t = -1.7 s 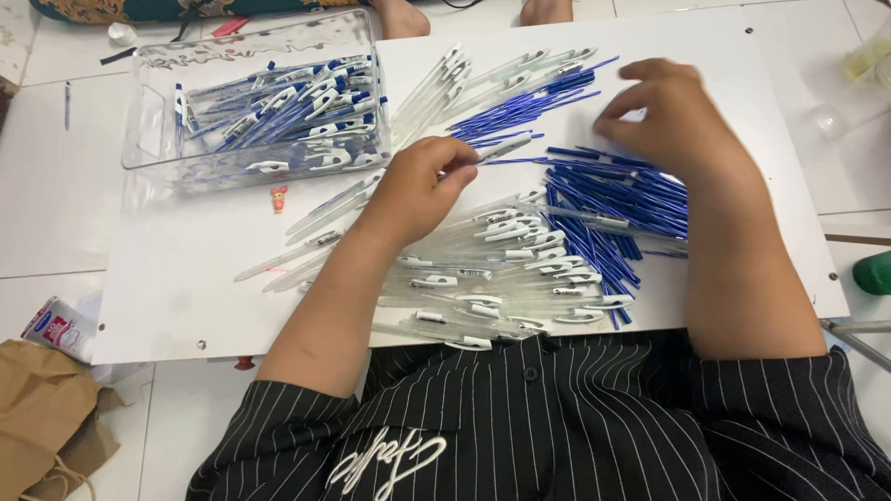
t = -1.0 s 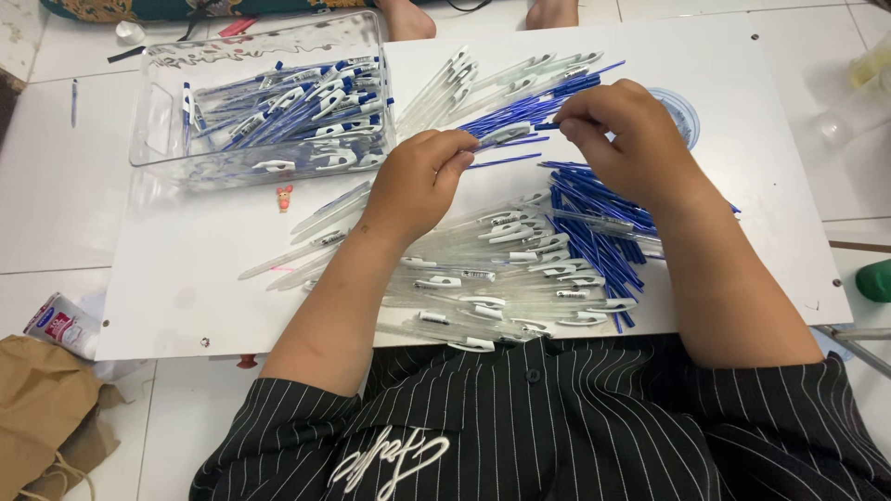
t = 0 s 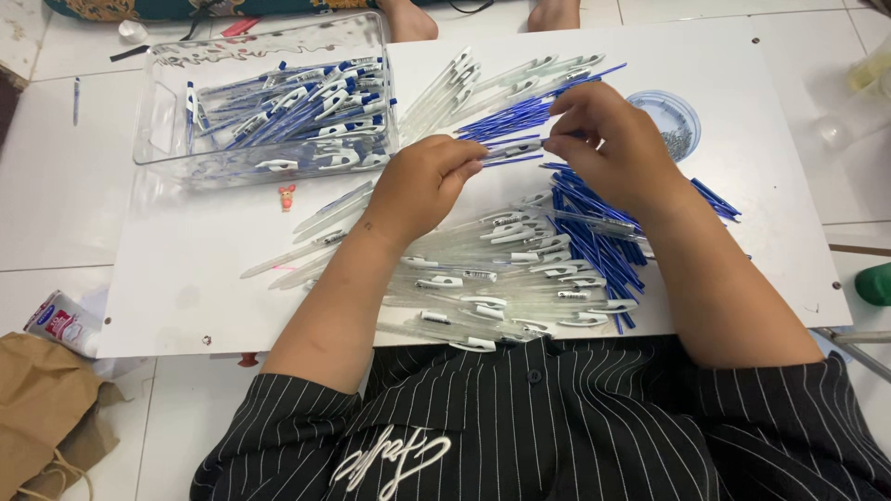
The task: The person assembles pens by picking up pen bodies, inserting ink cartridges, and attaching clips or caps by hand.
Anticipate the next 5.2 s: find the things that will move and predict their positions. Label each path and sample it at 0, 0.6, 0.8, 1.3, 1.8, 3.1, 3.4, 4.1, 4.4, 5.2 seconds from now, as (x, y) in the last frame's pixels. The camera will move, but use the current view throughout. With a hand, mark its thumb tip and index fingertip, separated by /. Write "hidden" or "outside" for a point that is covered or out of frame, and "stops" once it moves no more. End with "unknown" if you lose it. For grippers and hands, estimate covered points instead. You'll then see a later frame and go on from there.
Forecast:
clear pen barrel with white clip: (487, 154) (488, 135) (492, 143) (484, 133) hidden hidden hidden hidden hidden hidden
clear pen barrel with white clip: hidden hidden hidden hidden hidden (474, 178) (475, 163) (478, 147) (478, 150) (493, 153)
short blue pen plunger: (547, 142) (556, 112) (549, 130) (546, 121) hidden hidden hidden hidden hidden hidden
left hand: (476, 164)/(486, 154) (475, 149)/(486, 135) (480, 152)/(491, 140) (468, 143)/(480, 130) (374, 97)/(381, 87) (465, 181)/(455, 185) (463, 170)/(460, 165) (461, 159)/(466, 156) (462, 160)/(463, 164) (480, 167)/(484, 163)
right hand: (553, 144)/(556, 115) (575, 112)/(573, 111) (555, 126)/(545, 125) (567, 116)/(546, 116) (590, 112)/(583, 114) (654, 129)/(637, 132) (657, 129)/(641, 134) (656, 128)/(642, 125) (666, 104)/(652, 126) (559, 138)/(554, 136)

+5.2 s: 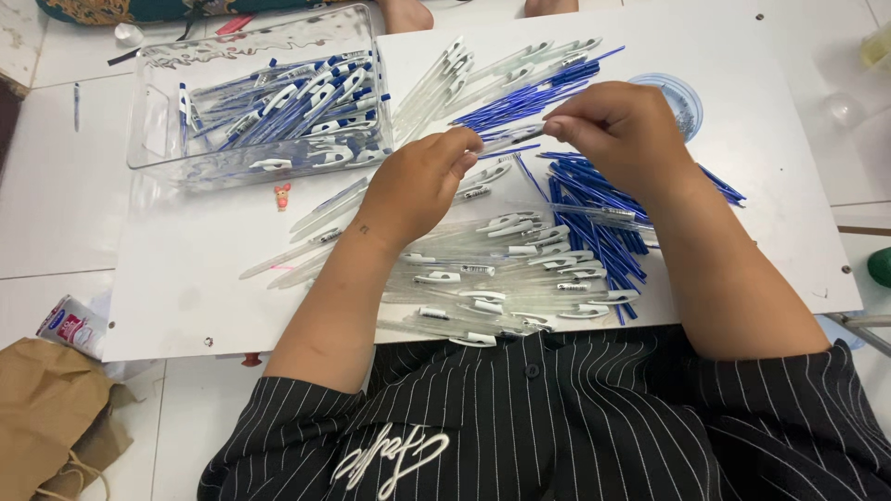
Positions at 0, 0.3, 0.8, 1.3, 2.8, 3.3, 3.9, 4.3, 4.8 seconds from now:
clear pen barrel with white clip: (484, 143) (482, 134) (457, 115) (452, 116) (440, 98) (463, 131) (468, 138) (471, 141) (477, 139)
thin blue ink refill: (501, 153) (501, 153) (490, 155) (588, 59) hidden hidden hidden hidden hidden
left hand: (471, 158)/(476, 154) (465, 151)/(470, 142) (450, 136)/(449, 121) (435, 128)/(442, 124) (437, 119)/(435, 107) (456, 143)/(455, 134) (458, 151)/(461, 141) (459, 155)/(458, 149) (464, 155)/(466, 148)
right hand: (551, 124)/(546, 123) (566, 105)/(535, 117) (527, 139)/(529, 143) (666, 29)/(649, 46) (624, 57)/(628, 20) (616, 94)/(604, 93) (611, 113)/(615, 114) (639, 155)/(616, 144) (594, 109)/(593, 104)

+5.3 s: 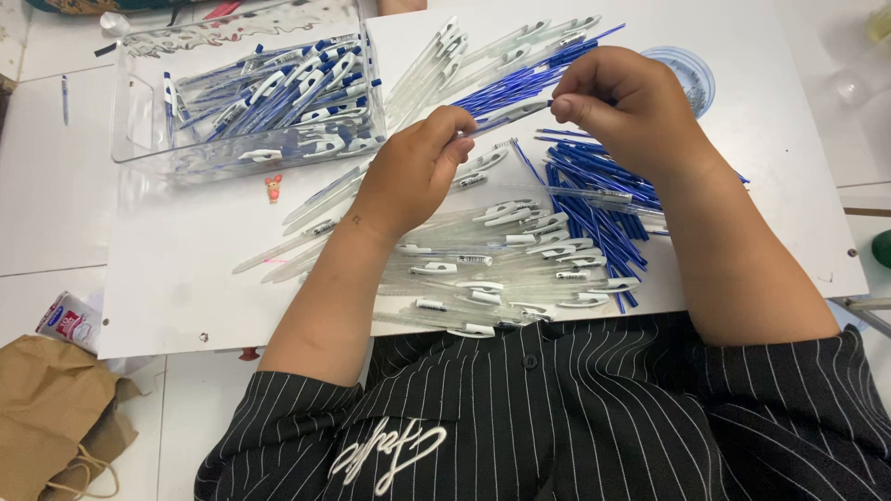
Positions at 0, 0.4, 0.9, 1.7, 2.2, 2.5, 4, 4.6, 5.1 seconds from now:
clear pen barrel with white clip: (477, 125) (479, 133) (482, 151) (478, 125) (486, 140) (484, 132) (484, 130) (409, 70) (334, 82)
short blue pen plunger: (553, 103) (553, 108) (555, 99) (559, 85) (553, 105) (554, 93) (554, 95) (469, 20) (375, 40)
left hand: (466, 142)/(469, 135) (467, 148)/(470, 141) (477, 162)/(480, 157) (463, 148)/(470, 139) (474, 159)/(477, 158) (471, 152)/(477, 145) (470, 148)/(471, 147) (384, 82)/(393, 76) (353, 89)/(354, 60)
right hand: (555, 106)/(561, 101) (563, 98)/(559, 106) (546, 101)/(531, 112) (563, 85)/(561, 77) (555, 107)/(547, 95) (563, 90)/(565, 86) (560, 75)/(565, 100) (643, 26)/(623, 48) (649, 30)/(633, 41)

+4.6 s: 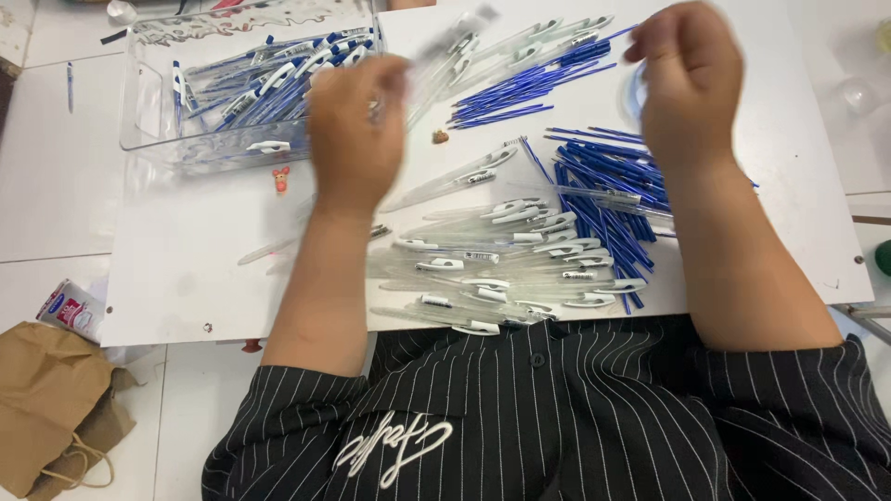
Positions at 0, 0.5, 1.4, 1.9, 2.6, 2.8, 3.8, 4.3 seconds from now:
clear pen barrel with white clip: (425, 63) (346, 73) stops
clear pen barrel with white clip: (443, 191) (443, 191) (443, 189) (461, 160) (461, 159) (462, 153) (467, 148) (434, 99)
short blue pen plunger: (487, 14) (390, 31) stops
left hand: (398, 75)/(407, 69) (365, 82)/(368, 51) (479, 183)/(477, 182) (477, 145)/(488, 130) (485, 163)/(481, 146) (489, 152)/(486, 134) (496, 153)/(492, 137) (445, 96)/(448, 96)
right hand: (662, 25)/(640, 47) (666, 29)/(649, 41) (676, 37)/(676, 49) (671, 84)/(667, 99) (652, 84)/(649, 85) (655, 68)/(655, 69) (558, 86)/(531, 89) (535, 151)/(538, 164)

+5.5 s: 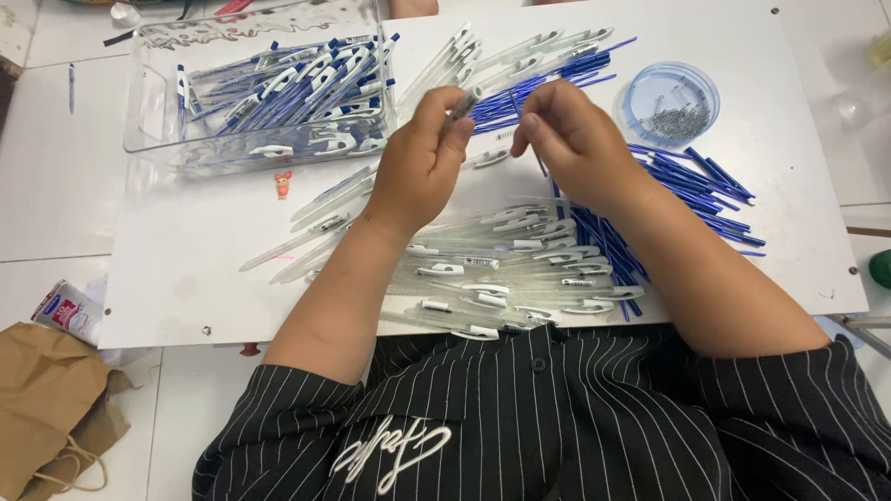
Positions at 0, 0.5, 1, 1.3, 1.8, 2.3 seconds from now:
clear pen barrel with white clip: (451, 117) (467, 132) (474, 142) (475, 145) (461, 128) (461, 139)
thin blue ink refill: (533, 143) (589, 123) (595, 89) (588, 93) hidden hidden
left hand: (466, 123)/(466, 108) (482, 139)/(492, 123) (492, 148)/(504, 127) (494, 152)/(503, 127) (480, 133)/(483, 119) (485, 143)/(484, 123)
right hand: (528, 122)/(525, 123) (575, 118)/(556, 93) (564, 102)/(539, 109) (554, 106)/(531, 111) (529, 136)/(519, 99) (519, 148)/(507, 142)

